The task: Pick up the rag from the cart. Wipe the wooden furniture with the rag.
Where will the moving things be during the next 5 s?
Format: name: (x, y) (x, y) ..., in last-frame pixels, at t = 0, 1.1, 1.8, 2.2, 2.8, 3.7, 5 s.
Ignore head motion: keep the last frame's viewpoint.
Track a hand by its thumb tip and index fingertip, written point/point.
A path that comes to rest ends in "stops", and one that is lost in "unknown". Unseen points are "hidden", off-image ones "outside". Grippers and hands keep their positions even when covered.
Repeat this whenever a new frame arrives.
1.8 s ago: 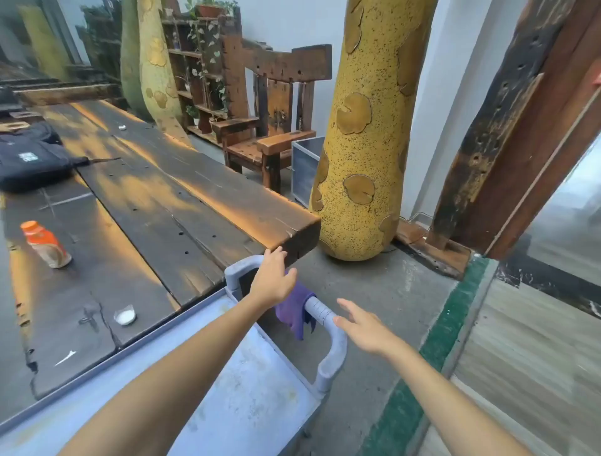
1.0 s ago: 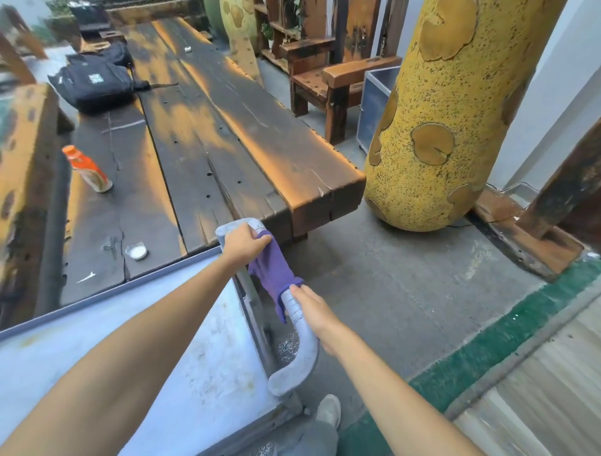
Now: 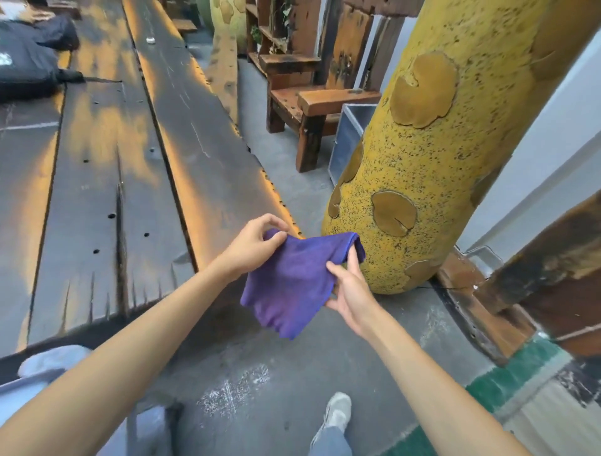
purple rag: (296, 279) (314, 146) (272, 102) (274, 65) (285, 28) outside outside
left hand: (282, 234)/(286, 232) (296, 144)/(295, 141) (258, 101)/(255, 102) (259, 63)/(258, 63) (277, 25)/(278, 25) outside outside
right hand: (324, 265)/(341, 238) (327, 148)/(326, 142) (284, 102)/(288, 99) (285, 68)/(288, 65) (297, 36)/(293, 33) outside outside

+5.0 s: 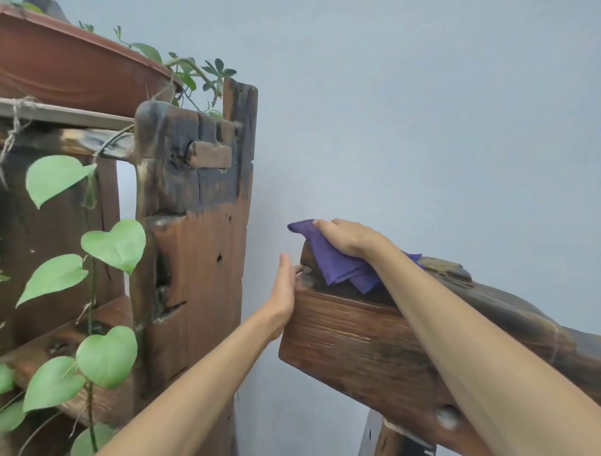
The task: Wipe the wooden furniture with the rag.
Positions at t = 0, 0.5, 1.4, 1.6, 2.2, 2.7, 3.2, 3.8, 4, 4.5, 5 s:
purple rag: (340, 259) (323, 252) (363, 281) (423, 291) (339, 302) (334, 351) (396, 290) (414, 311) (424, 319) (455, 341) (447, 419)
left hand: (283, 254)/(315, 269) (248, 328)/(287, 336) (303, 231)/(314, 228) (330, 223)/(343, 232) (312, 225)/(333, 237) (314, 227)/(334, 236) (319, 228)/(333, 236) (320, 230)/(334, 237) (320, 229)/(335, 236) (319, 229)/(334, 235) (344, 233)/(340, 238)
right hand: (317, 219)/(327, 232) (287, 297)/(292, 286) (350, 308)/(328, 273) (406, 292)/(418, 252) (332, 330)/(316, 301) (326, 372)/(312, 343) (368, 316)/(371, 278) (395, 331)/(392, 291) (400, 339)/(401, 306) (440, 354)/(434, 322) (443, 447)/(432, 409)

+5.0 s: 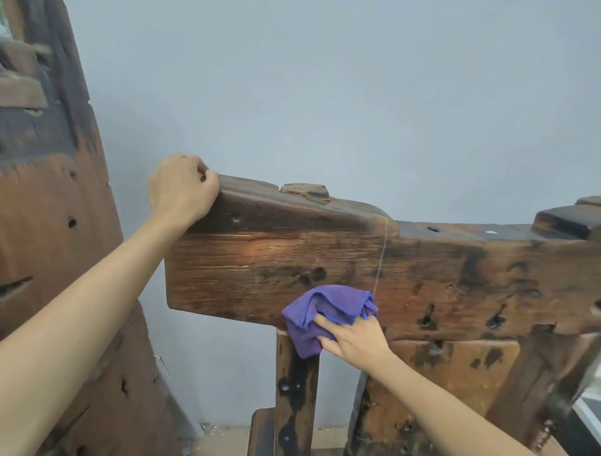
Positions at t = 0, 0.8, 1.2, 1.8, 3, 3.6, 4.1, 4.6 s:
purple rag: (325, 313) (369, 227) (391, 257) (344, 205) (340, 210) (355, 290) (380, 249) (466, 277)
left hand: (203, 168)/(205, 176) (243, 160)/(227, 194) (239, 167)/(229, 192) (238, 161)/(230, 193) (227, 173)/(223, 193) (225, 178)/(219, 196) (350, 206)/(332, 214) (389, 195)/(347, 209)
right hand: (323, 334)/(314, 310) (358, 246)/(363, 211) (376, 263)/(378, 242) (324, 169)/(321, 197) (331, 182)/(335, 197) (347, 309)/(353, 306) (360, 271)/(358, 250) (458, 293)/(458, 289)

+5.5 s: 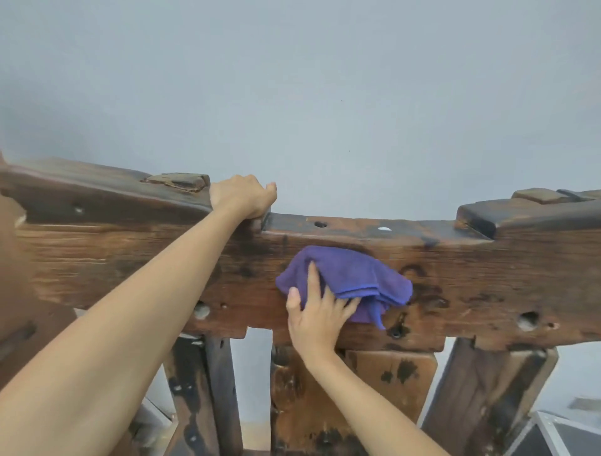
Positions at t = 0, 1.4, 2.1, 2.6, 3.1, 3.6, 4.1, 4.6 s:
purple rag: (345, 280) (308, 232) (398, 235) (306, 241) (437, 251) (341, 225) (329, 232) (425, 265)
left hand: (268, 183)/(248, 194) (264, 169)/(250, 192) (273, 166)/(256, 200) (273, 163)/(253, 199) (267, 183)/(249, 199) (265, 177)/(252, 194) (260, 186)/(249, 195) (319, 195)/(307, 210)
right hand: (293, 284)/(307, 264) (284, 229)/(284, 214) (370, 201)/(378, 222) (267, 233)/(267, 221) (437, 222)/(444, 237) (309, 200)/(320, 217) (320, 252)/(320, 220) (435, 303)/(450, 269)

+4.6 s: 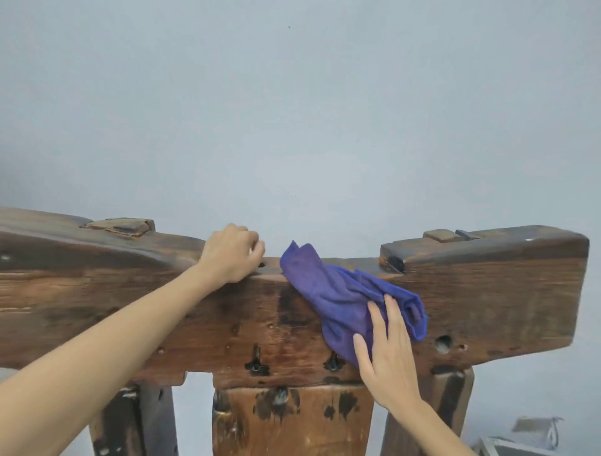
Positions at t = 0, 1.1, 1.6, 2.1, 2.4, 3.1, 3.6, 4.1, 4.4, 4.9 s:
purple rag: (352, 299) (331, 345) (325, 343) (336, 359) (328, 373) (398, 371) (418, 297) (420, 284) (428, 271) (449, 275)
left hand: (257, 239)/(246, 252) (373, 266)/(378, 234) (315, 239)/(315, 246) (325, 319)/(341, 321) (319, 324)/(322, 320) (366, 338)/(358, 321) (410, 263)/(382, 274) (375, 246)/(354, 257) (366, 257)/(348, 262) (395, 237)/(385, 243)
right hand: (360, 334)/(372, 302) (340, 301)/(337, 282) (331, 321)/(316, 323) (329, 320)/(313, 297) (348, 330)/(339, 324) (411, 312)/(406, 287) (447, 252)/(444, 249) (395, 252)/(397, 251) (399, 233)/(393, 235) (453, 246)/(446, 239)

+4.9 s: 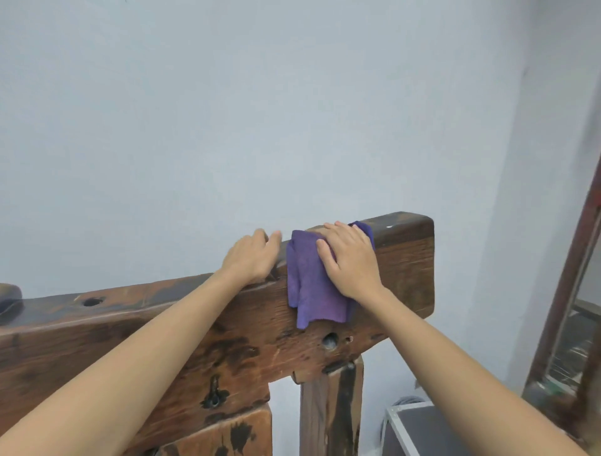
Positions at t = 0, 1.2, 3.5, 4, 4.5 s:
purple rag: (324, 273) (349, 261) (311, 285) (360, 314) (394, 316)
left hand: (269, 240)/(263, 248) (305, 216)/(304, 235) (287, 242)/(293, 245) (290, 243)/(292, 245) (294, 244)/(294, 247)
right hand: (323, 243)/(319, 236) (317, 225)/(318, 216) (339, 271)/(355, 263) (356, 294)/(372, 259) (393, 315)/(415, 308)

